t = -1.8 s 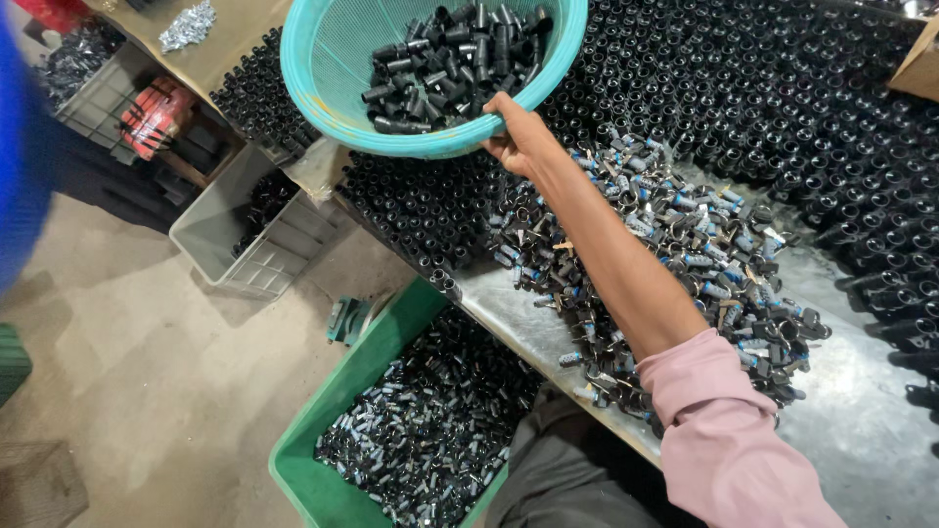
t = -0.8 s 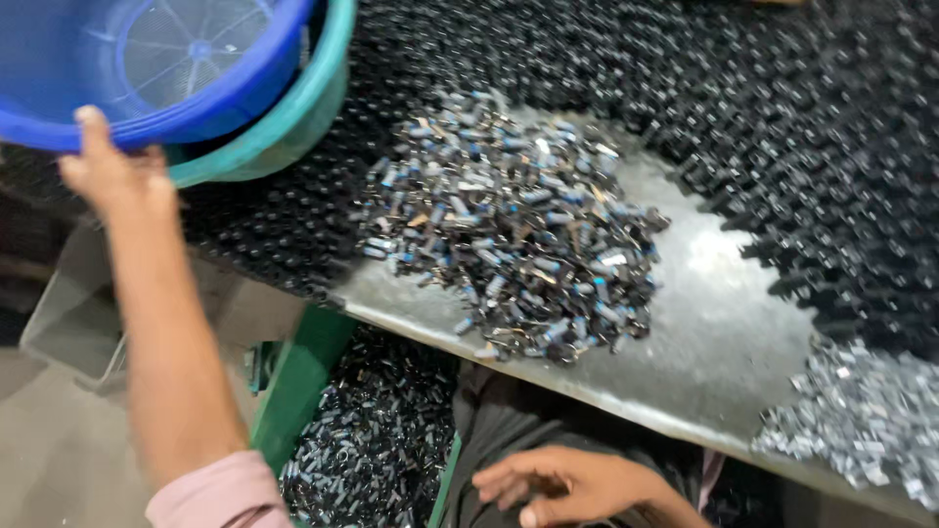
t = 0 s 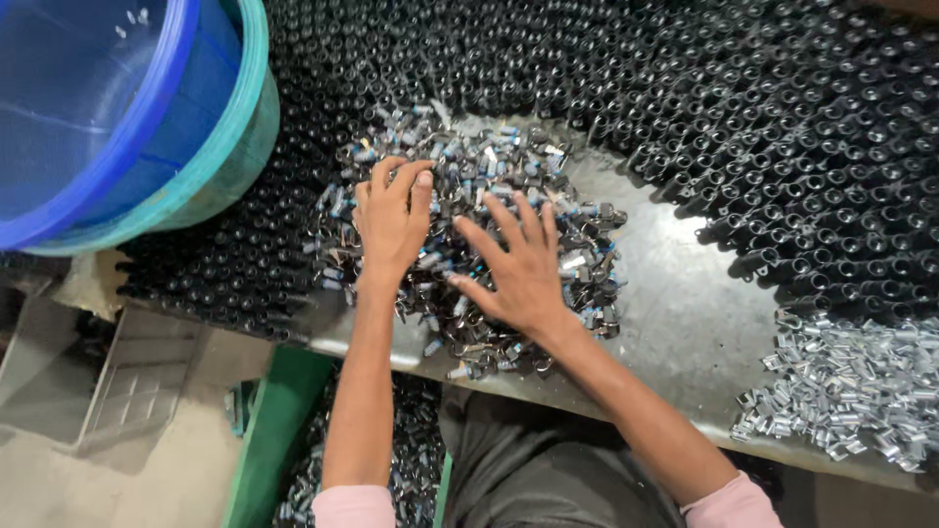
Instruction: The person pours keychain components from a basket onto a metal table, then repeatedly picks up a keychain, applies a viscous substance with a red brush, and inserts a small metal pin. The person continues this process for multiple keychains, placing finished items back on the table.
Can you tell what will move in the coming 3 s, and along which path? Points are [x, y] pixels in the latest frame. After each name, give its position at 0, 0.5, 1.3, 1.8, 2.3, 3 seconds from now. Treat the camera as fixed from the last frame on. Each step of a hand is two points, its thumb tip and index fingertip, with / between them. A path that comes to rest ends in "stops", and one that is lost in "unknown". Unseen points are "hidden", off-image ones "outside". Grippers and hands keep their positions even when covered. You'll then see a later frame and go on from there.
pile of lock cylinders with keys: [467, 242] [458, 241] [461, 235] [464, 213] [470, 232] [478, 222]
left hand: [427, 182]/[429, 169] [382, 291]/[346, 267] [542, 344]/[437, 295] [526, 295]/[442, 266] [439, 285]/[355, 258] [437, 293]/[363, 265]
right hand: [451, 279]/[458, 220] [484, 255]/[473, 231] [421, 221]/[407, 196] [461, 263]/[451, 208] [365, 194]/[375, 159] [375, 237]/[378, 187]

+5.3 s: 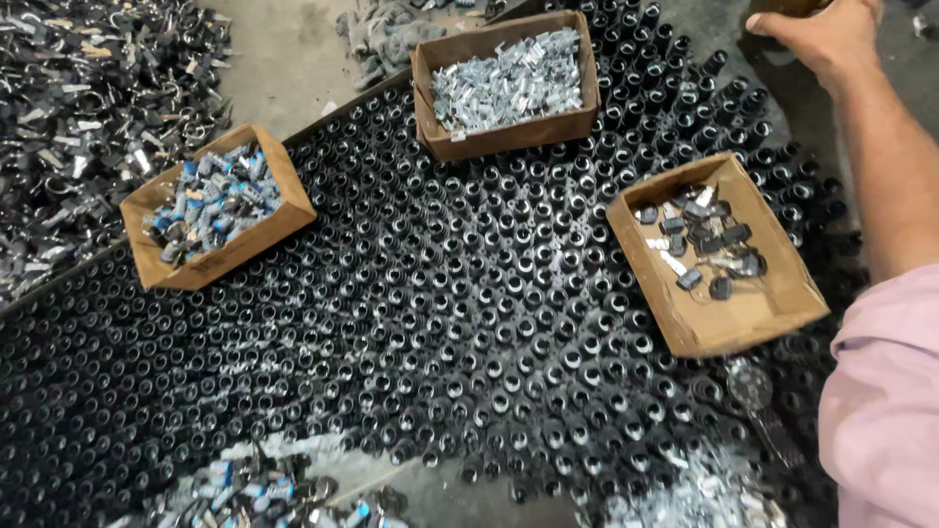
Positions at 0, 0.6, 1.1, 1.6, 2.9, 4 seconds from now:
pile of lock cylinders with keys: [264, 496] outside outside outside outside outside
small cup of amber grease: [785, 12] [670, 283] outside outside outside outside
left hand: [558, 493]/[541, 494] outside outside outside outside outside

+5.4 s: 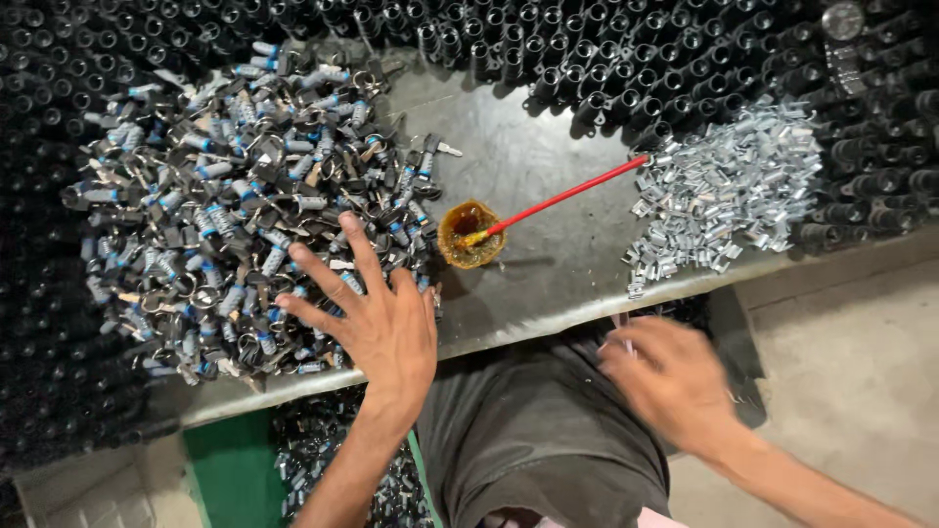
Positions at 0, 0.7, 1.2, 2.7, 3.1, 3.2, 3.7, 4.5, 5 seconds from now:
pile of lock cylinders with keys: [257, 213] [242, 233] stops
bunch of tiny metal pins: hidden hidden hidden hidden [718, 152] [611, 231] [449, 317] [475, 299] [466, 298]
grey lock cylinder with key: hidden [367, 328] [355, 401] [434, 323] [413, 328] [411, 338] [393, 342] [380, 346] [373, 358]
left hand: [431, 291]/[392, 287] [370, 342]/[350, 335] [341, 409]/[363, 380] [440, 317]/[425, 288] [423, 324]/[415, 300] [421, 334]/[414, 310] [402, 343]/[396, 307] [386, 347]/[388, 328] [382, 359]/[383, 341]
right hand: [613, 369]/[601, 349] [662, 259]/[654, 244] [912, 13]/[895, 9] unknown

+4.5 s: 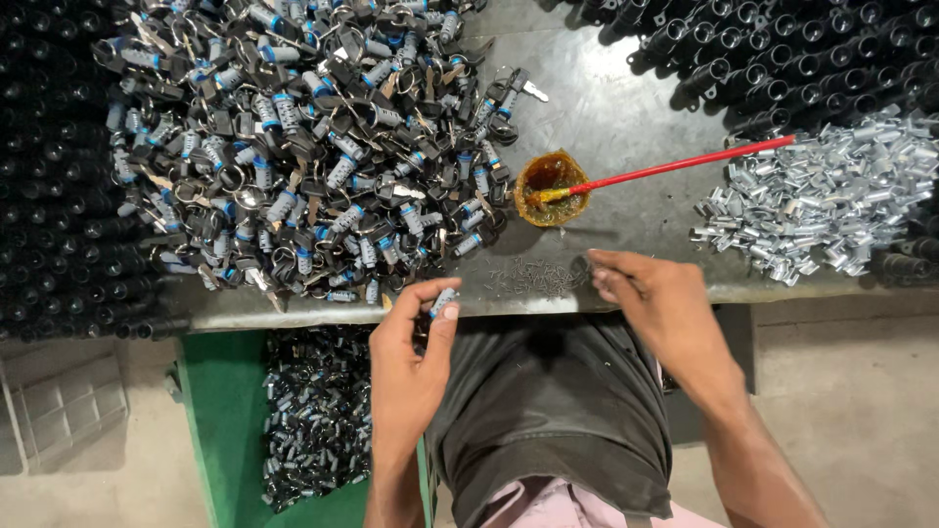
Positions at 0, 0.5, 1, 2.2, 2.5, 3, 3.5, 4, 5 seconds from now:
bunch of tiny metal pins: [550, 274] [541, 271] [531, 271] [538, 276] [528, 273] [557, 270] stops
grey lock cylinder with key: [442, 304] [431, 314] [425, 325] [479, 312] [476, 317] [471, 316] [470, 316] [483, 307] [555, 307]
left hand: [449, 307]/[452, 285] [442, 317]/[443, 297] [435, 324]/[438, 307] [487, 319]/[487, 293] [484, 322]/[485, 299] [478, 324]/[481, 299] [475, 322]/[477, 295] [491, 319]/[486, 300] [548, 321]/[555, 304]
right hand: [606, 274]/[594, 253] [543, 281]/[532, 260] [556, 272]/[543, 251] [576, 274]/[561, 256] [548, 275]/[549, 261] [629, 269]/[604, 246] [650, 263]/[626, 242] [649, 262]/[638, 261] [575, 314]/[587, 305]

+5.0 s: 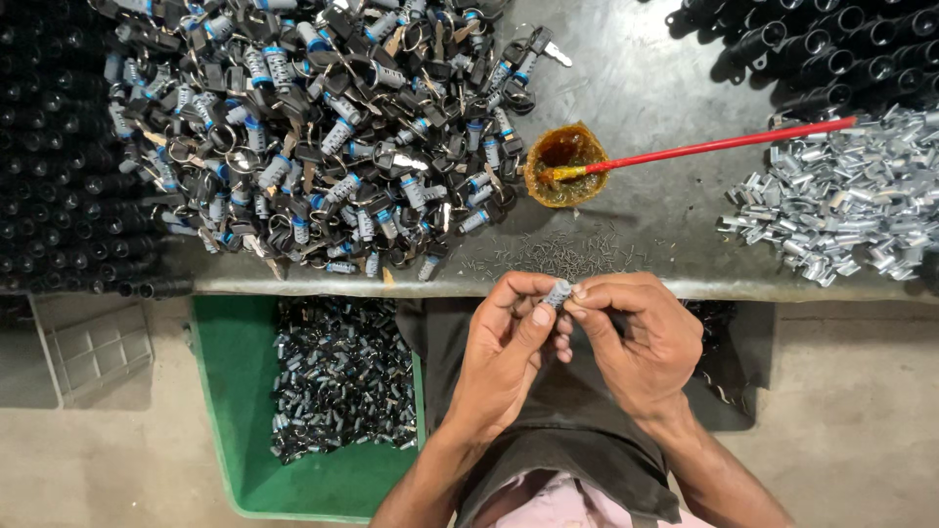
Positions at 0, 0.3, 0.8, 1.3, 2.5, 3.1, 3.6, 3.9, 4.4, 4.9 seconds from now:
red brush: [701, 147] [701, 147] [701, 147] [699, 181] [705, 164] stops
grey lock cylinder with key: [556, 295] [557, 297] [564, 306] [519, 251] hidden hidden hidden hidden hidden hidden
grey lock cylinder with key: hidden hidden hidden hidden hidden hidden [488, 293] [501, 298] [507, 277] [517, 300]
left hand: [547, 309]/[557, 291] [546, 309]/[556, 293] [549, 316]/[562, 305] [499, 264]/[520, 258] [393, 320]/[385, 310] [463, 237]/[456, 232] [499, 295]/[518, 290] [535, 301]/[536, 306] [520, 274]/[510, 275] [513, 311]/[520, 292]
right hand: [577, 304]/[590, 295] [576, 307]/[589, 298] [577, 318]/[603, 287] [683, 193]/[700, 169] [473, 304]/[462, 269] [508, 307]/[504, 298] [556, 311]/[566, 299] [550, 312]/[558, 300] [547, 289]/[553, 278] [540, 312]/[546, 303]

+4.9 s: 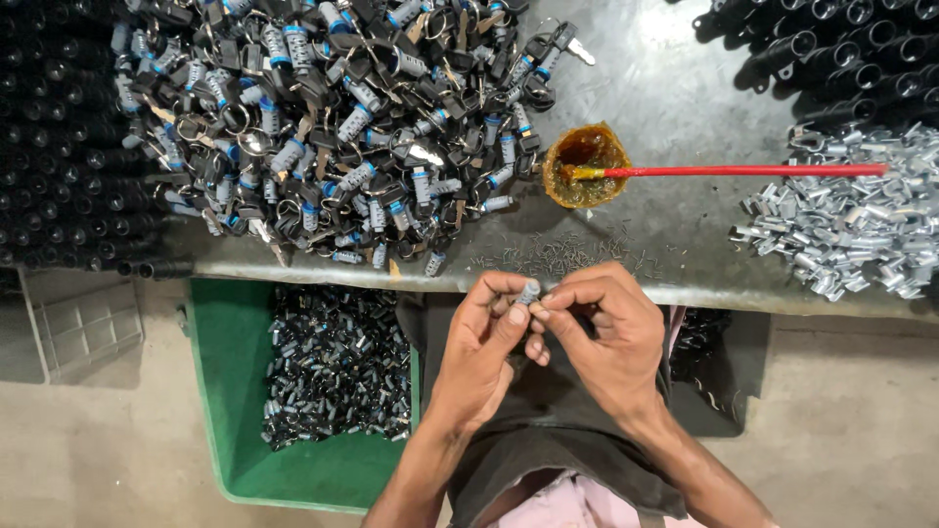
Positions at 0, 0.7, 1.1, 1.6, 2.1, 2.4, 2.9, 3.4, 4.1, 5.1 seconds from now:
red brush: [728, 170] [728, 170] [734, 213] [716, 205] stops
grey lock cylinder with key: [527, 295] [536, 266] [535, 224] hidden hidden hidden hidden hidden hidden hidden
grey lock cylinder with key: [434, 264] [434, 264] [434, 264] [434, 264] [412, 278] [482, 305] [496, 301] [500, 302] [507, 307] [490, 283]
left hand: [522, 306]/[530, 287] [518, 285]/[525, 272] [514, 238]/[531, 234] [383, 314]/[370, 313] [414, 277]/[408, 267] [470, 309]/[484, 286] [486, 314]/[502, 293] [485, 309]/[506, 287] [528, 312]/[531, 295] [512, 284]/[528, 280]
right hand: [549, 308]/[556, 300] [679, 206]/[722, 152] [731, 206]/[729, 200] [500, 311]/[492, 276] [494, 303]/[485, 291] [516, 318]/[519, 308] [514, 315]/[522, 303] [540, 304]/[545, 288] [560, 310]/[576, 285] [544, 293]/[547, 283]

